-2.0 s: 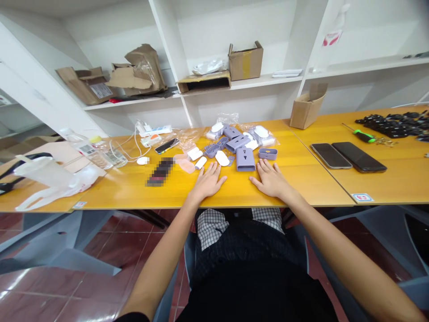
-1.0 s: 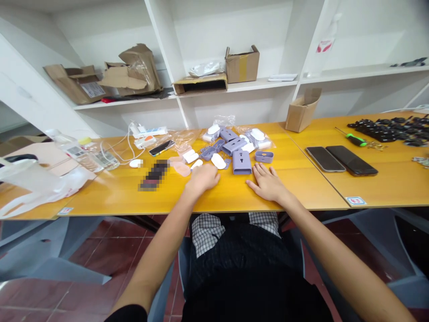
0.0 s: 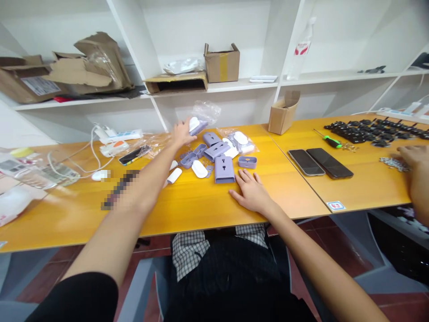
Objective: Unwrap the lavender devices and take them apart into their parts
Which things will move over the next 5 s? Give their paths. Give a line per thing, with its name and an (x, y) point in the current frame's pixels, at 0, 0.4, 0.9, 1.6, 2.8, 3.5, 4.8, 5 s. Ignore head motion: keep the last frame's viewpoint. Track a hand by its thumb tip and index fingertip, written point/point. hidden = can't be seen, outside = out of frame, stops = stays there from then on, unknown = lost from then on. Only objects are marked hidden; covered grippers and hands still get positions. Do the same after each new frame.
lavender device with white oval panel: (196, 126) (208, 155) (222, 165) (218, 176) (230, 156) (247, 165) (244, 168) (241, 178)
clear plastic bag: (204, 116) (223, 151) (244, 168) (231, 174) (218, 145) (172, 143) (159, 150) (159, 150)
translucent pink cap: hidden hidden hidden hidden hidden hidden (224, 162) (217, 179)
left hand: (197, 138)/(191, 119) (197, 171)/(211, 141) (209, 176)/(226, 149) (204, 197)/(212, 162) (187, 118)/(193, 124) (169, 146)/(163, 139) (207, 192)/(208, 184) (209, 190)/(211, 176)
right hand: (231, 191)/(233, 176) (266, 155)/(256, 147) (239, 178)/(239, 155) (248, 165)/(243, 163) (257, 161)/(243, 161) (255, 166)/(255, 160) (253, 169)/(256, 161) (251, 173)/(251, 166)

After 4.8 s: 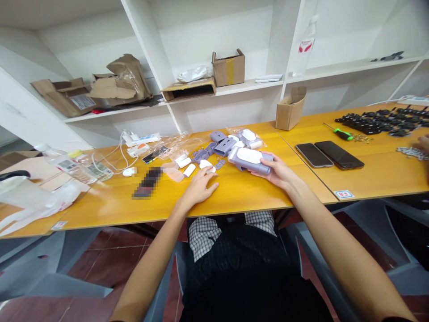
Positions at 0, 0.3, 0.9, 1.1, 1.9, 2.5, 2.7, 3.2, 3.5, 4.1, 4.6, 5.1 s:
lavender device with white oval panel: (251, 160) (247, 168) (229, 182) (230, 186) (231, 177) (234, 176) stops
translucent pink cap: (232, 155) (226, 169) (210, 186) (210, 188) (211, 179) (215, 177) stops
left hand: (218, 183)/(219, 176) (219, 181)/(221, 169) (217, 196)/(215, 176) (216, 197)/(214, 177) (212, 188)/(211, 182) (211, 189)/(209, 178) (211, 189)/(210, 178) (211, 190)/(210, 177) (211, 190)/(213, 177) (211, 190)/(210, 178) (210, 190)/(207, 172) (211, 190)/(210, 178)
right hand: (259, 160)/(262, 154) (257, 163)/(257, 157) (240, 181)/(240, 170) (243, 195)/(240, 175) (243, 186)/(248, 171) (256, 185)/(252, 173) (258, 184)/(253, 172) (258, 184)/(253, 173) (258, 183)/(254, 171) stops

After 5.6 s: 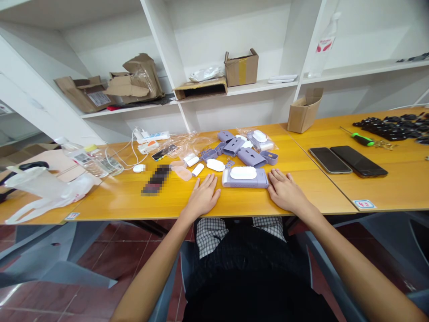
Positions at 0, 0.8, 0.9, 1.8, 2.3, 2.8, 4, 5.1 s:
lavender device with white oval panel: (245, 177) (251, 181) (252, 183) (256, 179) (255, 180) (254, 179) (247, 180) (247, 180)
translucent pink cap: (226, 177) (231, 184) (231, 187) (204, 181) (199, 179) stops
small white roller head: hidden hidden hidden (235, 179) (234, 180) (234, 179) (227, 181) (227, 181)
left hand: (219, 190)/(219, 179) (238, 196)/(237, 170) (239, 198)/(239, 175) (207, 188)/(210, 175) (207, 178)/(210, 177) (221, 185)/(221, 174) stops
right hand: (270, 184)/(267, 174) (261, 194)/(261, 167) (262, 193)/(261, 169) (264, 189)/(265, 169) (264, 189)/(265, 170) (264, 188)/(264, 168) (274, 184)/(271, 173) (270, 185)/(270, 173)

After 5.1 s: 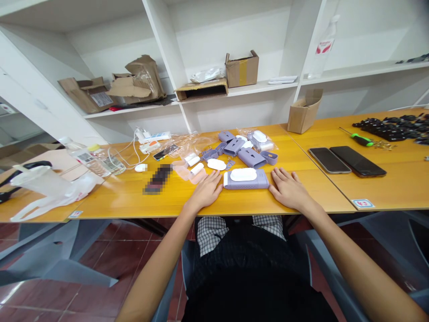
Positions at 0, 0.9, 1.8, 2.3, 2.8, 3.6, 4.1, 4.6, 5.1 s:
lavender device with white oval panel: (246, 179) (246, 179) (248, 182) (248, 181) (247, 181) (248, 181) (248, 181) (249, 187) (248, 189)
small white roller head: (226, 179) (226, 179) (228, 185) (228, 183) (227, 183) (227, 183) (227, 184) (227, 190) (226, 192)
left hand: (221, 185)/(223, 175) (225, 191)/(229, 172) (228, 195)/(231, 178) (226, 191)/(230, 177) (229, 192)/(230, 177) (225, 192)/(230, 176) (225, 193)/(231, 175) (228, 202)/(232, 179) (225, 203)/(232, 184)
right hand: (269, 184)/(270, 172) (267, 189)/(263, 170) (264, 189)/(263, 171) (265, 189)/(262, 171) (265, 189)/(262, 170) (264, 189)/(263, 171) (264, 190)/(262, 172) (262, 196)/(259, 173) (262, 198)/(259, 177)

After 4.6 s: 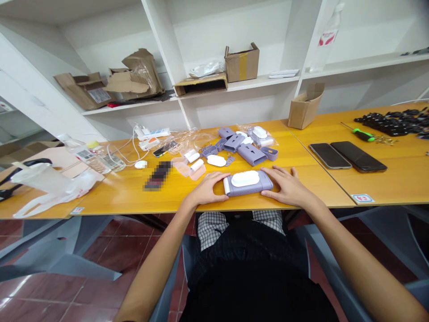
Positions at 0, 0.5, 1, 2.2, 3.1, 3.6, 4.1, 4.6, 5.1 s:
lavender device with white oval panel: (248, 182) (248, 185) (249, 180) (253, 177) (250, 177) (251, 177) (253, 180) (254, 183) (255, 175)
small white roller head: (227, 186) (225, 188) (227, 182) (228, 181) (229, 180) (229, 182) (229, 185) (227, 187) (217, 173)
left hand: (227, 197)/(232, 175) (225, 199)/(231, 180) (226, 193)/(230, 172) (226, 191)/(231, 174) (229, 190)/(231, 171) (229, 191)/(231, 174) (227, 195)/(232, 176) (226, 198)/(230, 177) (223, 178)/(216, 181)

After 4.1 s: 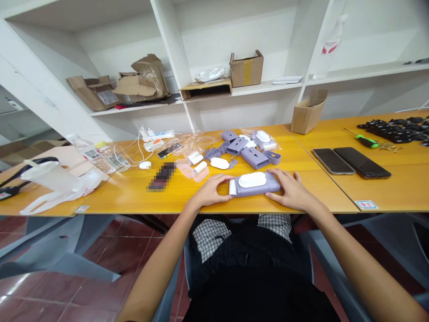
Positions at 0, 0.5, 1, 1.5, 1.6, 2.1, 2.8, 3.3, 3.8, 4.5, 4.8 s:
lavender device with white oval panel: (256, 183) (257, 186) (258, 178) (257, 173) (256, 174) (253, 178) stops
small white roller head: (233, 187) (230, 189) (220, 175) (224, 169) stops
left hand: (230, 198)/(235, 179) (229, 200)/(233, 179) (226, 180)/(219, 183) (226, 183)/(227, 176) (227, 184)/(227, 175) (229, 186)/(227, 174) (229, 186)/(227, 174) (229, 186)/(228, 178) (231, 192)/(234, 182) (233, 192)/(231, 180) (234, 194)/(233, 171)
right hand: (266, 192)/(265, 171) (266, 194)/(264, 174) (266, 188)/(266, 171) (263, 185)/(267, 168) (264, 186)/(267, 168) (276, 185)/(273, 171) stops

